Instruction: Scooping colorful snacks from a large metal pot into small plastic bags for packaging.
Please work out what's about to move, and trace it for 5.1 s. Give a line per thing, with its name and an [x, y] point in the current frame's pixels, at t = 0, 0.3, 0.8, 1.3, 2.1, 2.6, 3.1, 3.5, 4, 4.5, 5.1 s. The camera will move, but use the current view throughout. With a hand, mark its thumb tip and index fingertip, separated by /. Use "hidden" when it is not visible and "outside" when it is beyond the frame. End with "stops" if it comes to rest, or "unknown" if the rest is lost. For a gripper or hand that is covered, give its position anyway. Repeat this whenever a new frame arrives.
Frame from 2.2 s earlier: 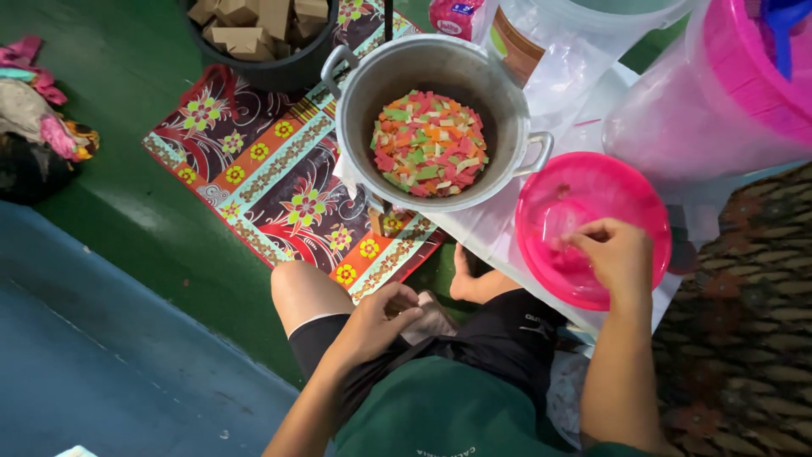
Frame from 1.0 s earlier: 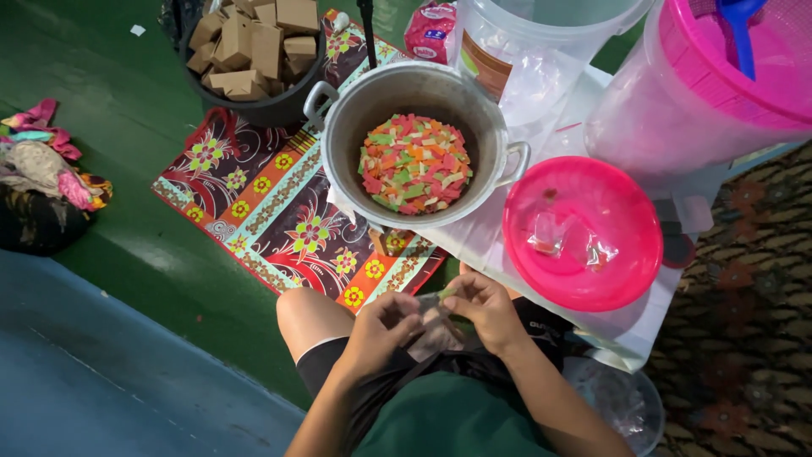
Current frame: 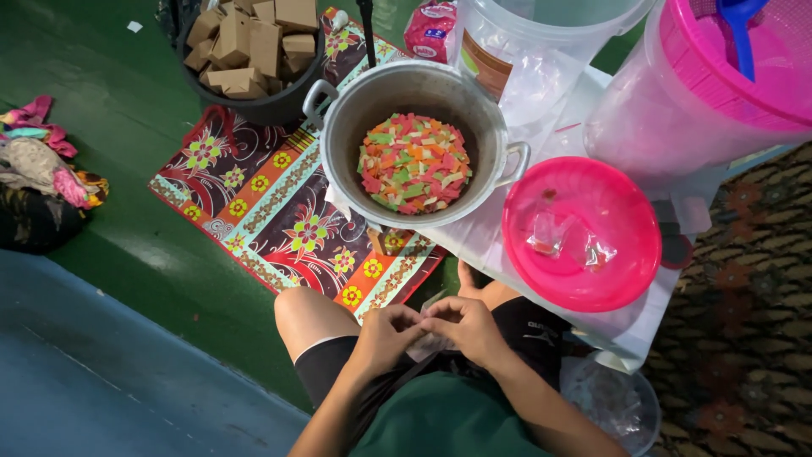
small clear plastic bag: [429, 314] [423, 309] [420, 314] [421, 311] [442, 161] hidden hidden hidden hidden hidden hidden
small clear plastic bag: hidden hidden hidden hidden hidden hidden hidden [545, 238] [550, 235] [448, 314] [422, 305]
left hand: [430, 329]/[424, 325] [426, 320]/[421, 327] [402, 320]/[407, 316] [409, 317]/[404, 307] [406, 324]/[401, 324] [404, 330]/[398, 329] [402, 329]/[397, 328] [428, 321]/[423, 318] [419, 324]/[414, 322] [432, 318]/[435, 301] [408, 305]/[411, 317]
right hand: [411, 321]/[418, 310] [430, 316]/[429, 314] [430, 312]/[436, 280] [449, 304]/[447, 292] [463, 148]/[456, 137] [562, 49]/[576, 42] [540, 195]/[544, 177] [544, 260]/[543, 248] [564, 238]/[563, 233] [464, 329]/[456, 323] [438, 304]/[437, 303]

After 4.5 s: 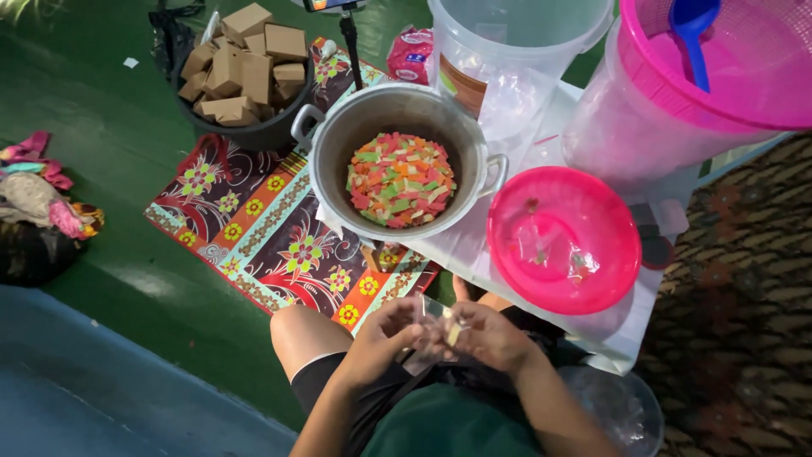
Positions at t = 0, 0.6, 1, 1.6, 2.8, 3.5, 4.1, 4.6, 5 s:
small clear plastic bag: [439, 324] [415, 317] [408, 317] [416, 324] [426, 316] [431, 311] [448, 198] [413, 168] hidden
left hand: [423, 329]/[426, 312] [401, 318]/[404, 329] [413, 329]/[411, 332] [423, 332]/[418, 340] [411, 332]/[403, 324] [406, 326]/[411, 308] [399, 326]/[396, 311] [385, 338]/[385, 331] [388, 336]/[388, 327]
right hand: [455, 338]/[447, 332] [431, 315]/[429, 316] [423, 330]/[427, 328] [425, 328]/[425, 332] [449, 311]/[447, 304] [463, 303]/[460, 296] [490, 190]/[488, 186] [427, 159]/[426, 148] [537, 48]/[544, 37]

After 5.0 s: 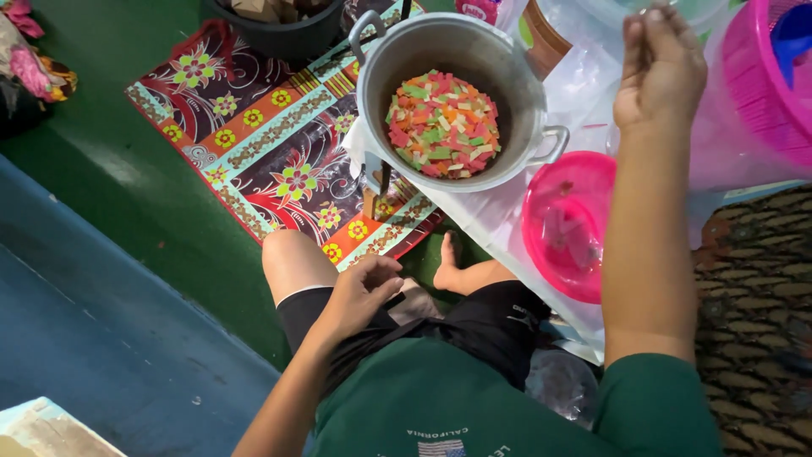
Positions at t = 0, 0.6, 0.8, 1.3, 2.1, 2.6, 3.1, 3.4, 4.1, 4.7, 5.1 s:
small clear plastic bag: [556, 230] [556, 230] [556, 231] [579, 220] [440, 293] [434, 285] [430, 288] [437, 289] [430, 281] [424, 289] [428, 283]
left hand: [400, 281]/[400, 272] [411, 282]/[411, 270] [427, 280]/[427, 264] [416, 289]/[416, 274] [439, 293]/[436, 285] [432, 273]/[428, 272] [437, 290]/[433, 280] [438, 299]/[430, 286] [413, 285]/[412, 256] [426, 288]/[424, 282] [420, 283]/[420, 280]
right hand: [649, 17]/[661, 7] [540, 248]/[556, 212] [553, 246]/[554, 227] [586, 223]/[594, 228] [452, 296]/[455, 296] [436, 282]/[437, 274] [429, 276]/[431, 256] [438, 270]/[431, 260] [440, 269]/[437, 267] [427, 286]/[423, 280] [429, 280]/[440, 268]

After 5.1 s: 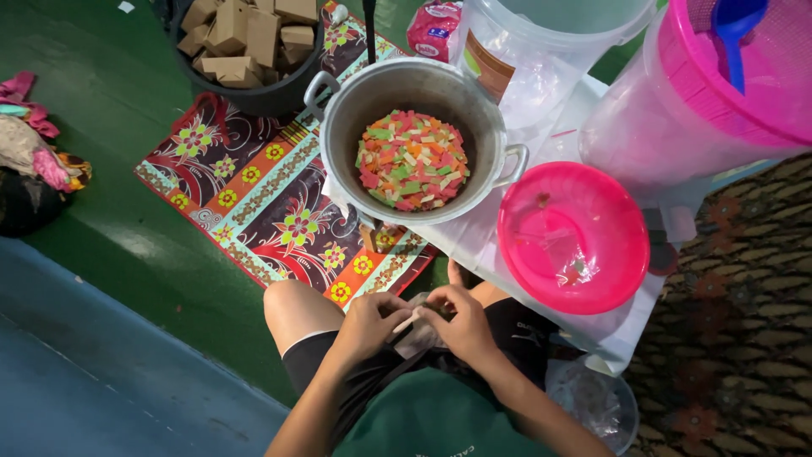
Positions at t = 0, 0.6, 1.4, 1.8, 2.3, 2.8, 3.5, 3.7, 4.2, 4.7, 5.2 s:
small clear plastic bag: [417, 315] [415, 308] [417, 319] [415, 318] [501, 192] [453, 121] hidden hidden hidden hidden hidden
small clear plastic bag: [572, 265] [572, 265] [572, 265] [572, 265] [572, 265] [572, 265] [554, 249] [549, 244] [537, 232] stops
left hand: [410, 315]/[410, 312] [416, 322]/[415, 319] [403, 318]/[407, 305] [397, 315]/[400, 305] [394, 312]/[392, 302] [379, 326]/[377, 322] [399, 328]/[395, 317] [413, 325]/[411, 312] [425, 335]/[424, 328] [466, 358]/[465, 354] [486, 373]/[482, 359]
right hand: [418, 311]/[427, 298] [415, 310]/[413, 308] [420, 308]/[423, 290] [434, 304]/[426, 299] [532, 182]/[526, 181] [482, 100]/[474, 92] [529, 242]/[536, 211] [517, 273]/[520, 240] [530, 256]/[537, 242] [540, 258]/[539, 249] [560, 248]/[557, 222]

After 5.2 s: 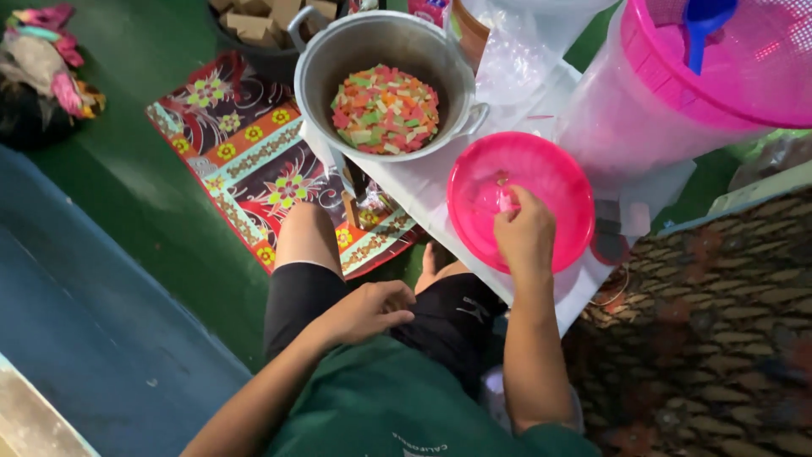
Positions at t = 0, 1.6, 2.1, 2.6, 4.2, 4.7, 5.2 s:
small clear plastic bag: [497, 199] [509, 254] [511, 250] [509, 246] [507, 244] [498, 245] [395, 280]
right hand: [509, 214]/[512, 189] [520, 236]/[526, 234] [524, 236]/[529, 230] [521, 235]/[529, 228] [520, 233]/[526, 229] [504, 239]/[518, 231] [396, 279]/[407, 273]

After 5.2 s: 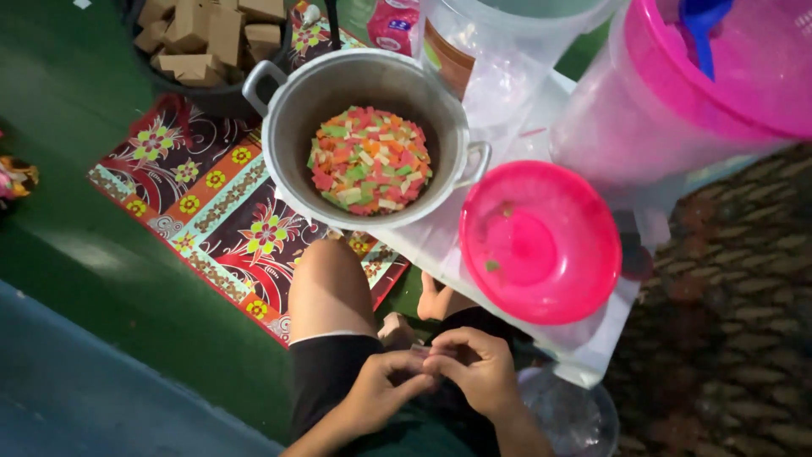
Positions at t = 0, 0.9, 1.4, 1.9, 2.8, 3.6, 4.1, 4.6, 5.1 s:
small clear plastic bag: [422, 355] [442, 358] [415, 346] [416, 352] [408, 352] [399, 151] hidden hidden hidden
left hand: [433, 380]/[436, 366] [431, 356]/[436, 355] [437, 372]/[426, 375] [412, 348]/[411, 355] [388, 352]/[388, 341] [361, 384]/[361, 374] [363, 377]/[365, 364] [351, 294]/[352, 271] [390, 179]/[378, 123]
right hand: [425, 358]/[436, 347] [450, 345]/[466, 336] [425, 363]/[429, 361] [425, 350]/[426, 345] [437, 343]/[434, 334] [411, 137]/[412, 126] [558, 15]/outside [520, 260]/[528, 232] [537, 314]/[543, 292]

